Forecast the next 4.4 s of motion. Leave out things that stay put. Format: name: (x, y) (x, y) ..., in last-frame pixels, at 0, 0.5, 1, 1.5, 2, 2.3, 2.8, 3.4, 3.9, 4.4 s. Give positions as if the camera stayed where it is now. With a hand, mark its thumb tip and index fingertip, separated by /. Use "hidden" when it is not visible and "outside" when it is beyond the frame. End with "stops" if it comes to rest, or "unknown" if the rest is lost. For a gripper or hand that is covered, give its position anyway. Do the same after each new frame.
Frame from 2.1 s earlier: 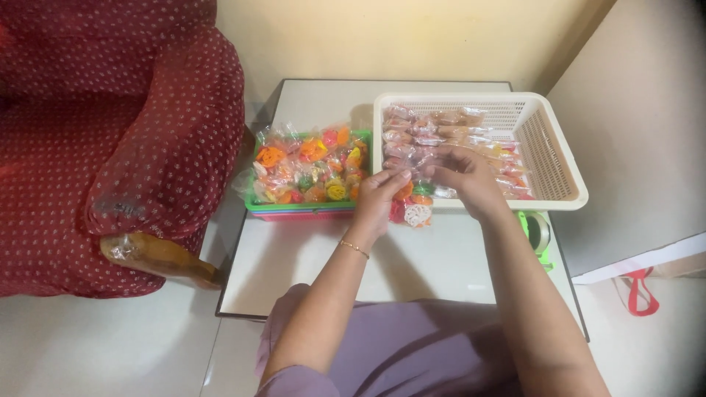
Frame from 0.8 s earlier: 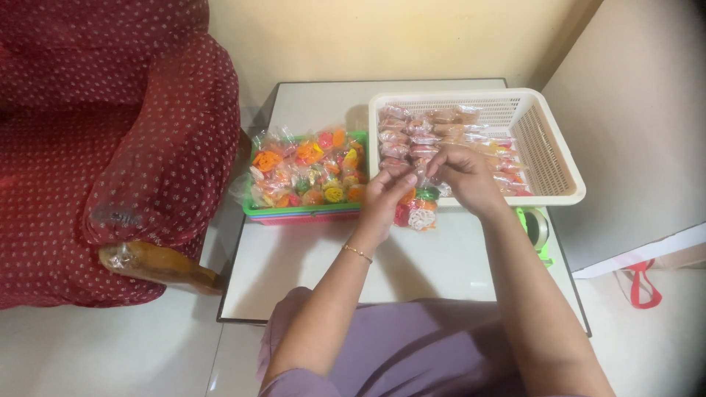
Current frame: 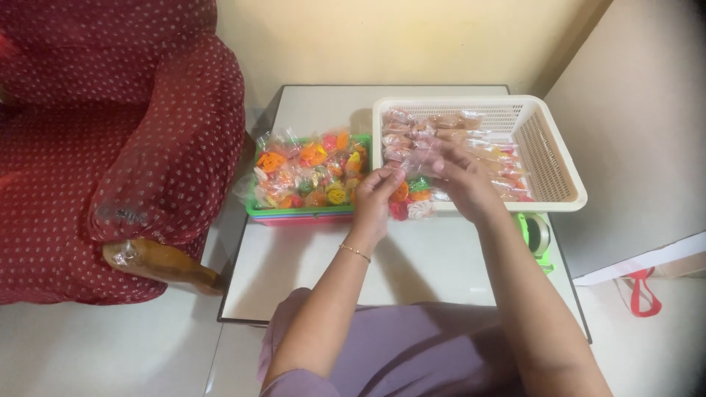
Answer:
clear packet of colourful snacks with green and white pieces: (411, 196) (418, 197) (414, 195) (415, 202) (405, 211) (398, 207) (397, 203) (406, 199) (413, 205) (411, 210)
left hand: (403, 173)/(400, 179) (412, 175)/(407, 179) (409, 177)/(404, 174) (411, 178)/(402, 165) (396, 173)/(396, 164) (392, 170)/(392, 160) (396, 170)/(396, 163) (403, 177)/(399, 170) (411, 183)/(411, 175) (407, 180)/(407, 173)
right hand: (435, 158)/(428, 142) (426, 167)/(427, 169) (417, 167)/(415, 157) (420, 174)/(421, 171) (404, 184)/(403, 175) (400, 186)/(398, 174) (402, 191)/(401, 184) (411, 181)/(417, 169) (419, 168)/(416, 161) (419, 179)/(418, 175)

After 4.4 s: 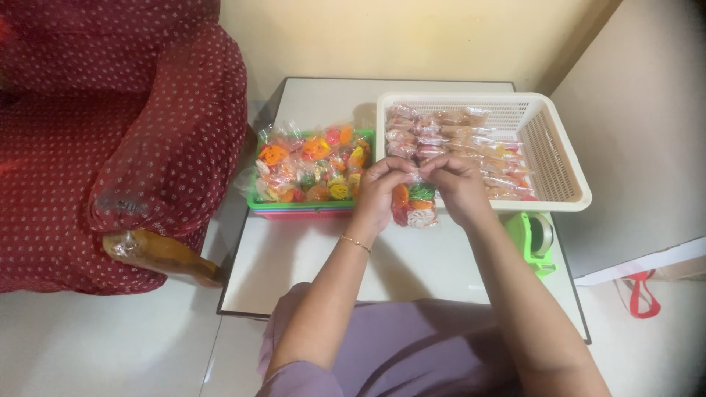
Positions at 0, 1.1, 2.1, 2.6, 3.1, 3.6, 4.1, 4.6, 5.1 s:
clear packet of colourful snacks with green and white pieces: (415, 204) (417, 193) (420, 189) (423, 187) (420, 174) (422, 172) (419, 171) (440, 179) (492, 211)
left hand: (412, 174)/(412, 165) (416, 173)/(410, 158) (426, 176)/(416, 148) (425, 177)/(416, 159) (417, 174)/(405, 174) (418, 164)/(409, 153) (418, 161)/(410, 154) (433, 169)/(428, 166) (491, 203)/(484, 197)
right hand: (424, 172)/(423, 168) (427, 172)/(426, 166) (427, 168)/(423, 160) (435, 165)/(424, 161) (424, 167)/(423, 152) (428, 167)/(426, 152) (434, 158)/(425, 152) (495, 164)/(495, 166) (547, 237)/(552, 239)

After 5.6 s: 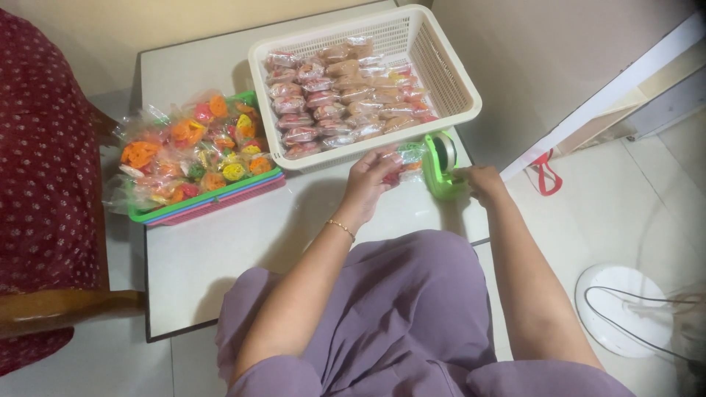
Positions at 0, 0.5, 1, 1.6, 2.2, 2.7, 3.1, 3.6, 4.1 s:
clear packet of colourful snacks with green and white pieces: (404, 162) (400, 160) (399, 158) (390, 147) (334, 130) (328, 129) (321, 124) (293, 123) (315, 111)
left hand: (402, 156)/(397, 148) (398, 154)/(392, 144) (396, 152)/(391, 143) (388, 148)/(383, 135) (335, 139)/(318, 117) (331, 137)/(311, 114) (322, 137)/(305, 115) (283, 127)/(267, 110) (308, 136)/(304, 113)
right hand: (454, 174)/(463, 174) (462, 182)/(472, 180) (462, 187)/(468, 186) (464, 189)/(467, 184) (360, 152)/(357, 136) (340, 138)/(351, 104) (326, 132)/(338, 109) (315, 137)/(325, 113) (308, 126)/(326, 112)

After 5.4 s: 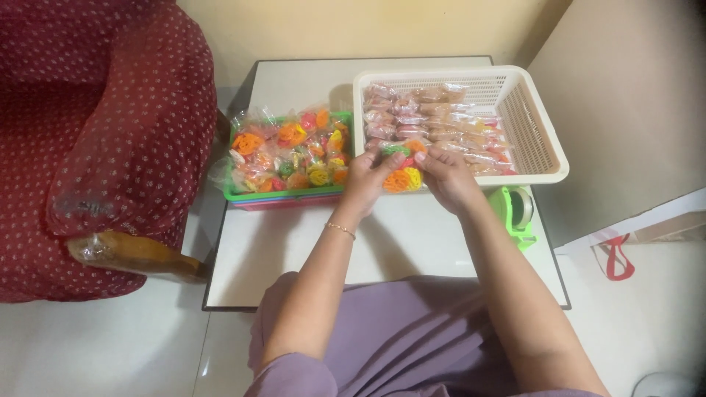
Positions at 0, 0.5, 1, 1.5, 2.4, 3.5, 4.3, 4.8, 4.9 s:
clear packet of colourful snacks with green and white pieces: (403, 165) (401, 162) (398, 149) (430, 152) (476, 109) (470, 110) (479, 114) stops
clear packet of colourful snacks with orange and pink pieces: (316, 119) (316, 119) (316, 119) (316, 119) (316, 119) (316, 119) (306, 127) (330, 143) (344, 153)
left hand: (409, 151)/(400, 154) (406, 143)/(398, 154) (405, 151)/(388, 133) (421, 157)/(416, 139) (467, 119)/(466, 109) (468, 119)/(461, 110) (296, 124)/(298, 126) (330, 107)/(323, 111) (348, 109)/(338, 119)
right hand: (416, 155)/(410, 158) (409, 174)/(414, 159) (405, 157)/(411, 144) (428, 167)/(435, 146) (485, 114)/(483, 101) (469, 103)/(484, 90) (314, 127)/(314, 112) (342, 128)/(341, 116) (357, 139)/(361, 136)

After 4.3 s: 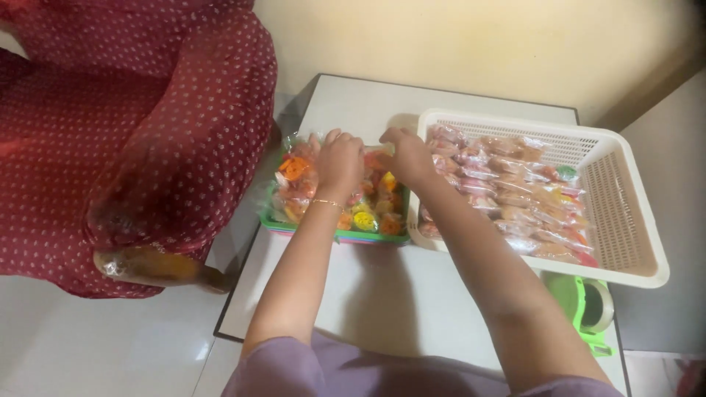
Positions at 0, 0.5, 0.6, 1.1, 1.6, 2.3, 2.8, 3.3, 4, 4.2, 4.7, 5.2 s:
clear packet of colourful snacks with orange and pink pieces: (373, 161) (411, 206) (426, 223) (487, 252) (472, 259) (481, 263) (485, 267) (490, 277) (495, 277) (500, 285) (494, 272) (475, 266)
left hand: (362, 153)/(363, 155) (415, 159)/(406, 161) (439, 169)/(424, 177) (489, 235)/(479, 224) (451, 213)/(457, 212) (483, 243)/(473, 231) (478, 240)/(470, 230) (491, 252)/(486, 242) (477, 249)/(483, 243) (498, 249)/(490, 232) (481, 238)/(476, 232) (464, 226)/(460, 222)
right hand: (380, 158)/(383, 142) (424, 184)/(424, 168) (437, 198)/(442, 195) (506, 211)/(504, 222) (497, 217)/(488, 222) (497, 231)/(493, 222) (495, 239)/(496, 230) (509, 243)/(507, 235) (516, 236)/(510, 240) (515, 242)/(508, 248) (508, 230)/(514, 190) (478, 228)/(478, 223)

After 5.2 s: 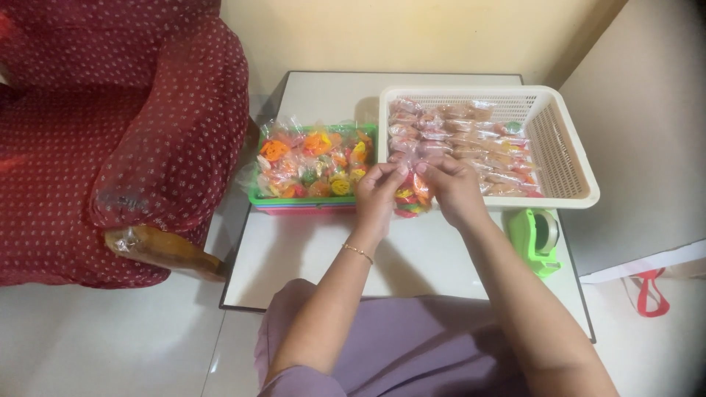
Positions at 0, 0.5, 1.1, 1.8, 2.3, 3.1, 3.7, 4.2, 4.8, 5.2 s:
clear packet of colourful snacks with orange and pink pieces: (413, 193) (408, 207) (401, 204) (412, 200) (414, 206) (411, 203) (419, 198) (418, 192) (409, 185) (409, 177)
left hand: (405, 168)/(403, 166) (401, 167)/(401, 161) (396, 164)/(396, 159) (405, 174)/(404, 167) (412, 178)/(413, 170) (413, 177)/(412, 152) (415, 174)/(412, 163) (417, 176)/(414, 162) (402, 170)/(403, 159) (409, 162)/(403, 149)
right hand: (416, 167)/(417, 164) (411, 181)/(411, 176) (409, 188)/(403, 178) (421, 177)/(423, 161) (422, 173)/(419, 169) (416, 185)/(417, 178) (421, 175)/(420, 165) (433, 176)/(422, 167) (408, 190)/(406, 166) (410, 188)/(409, 163)

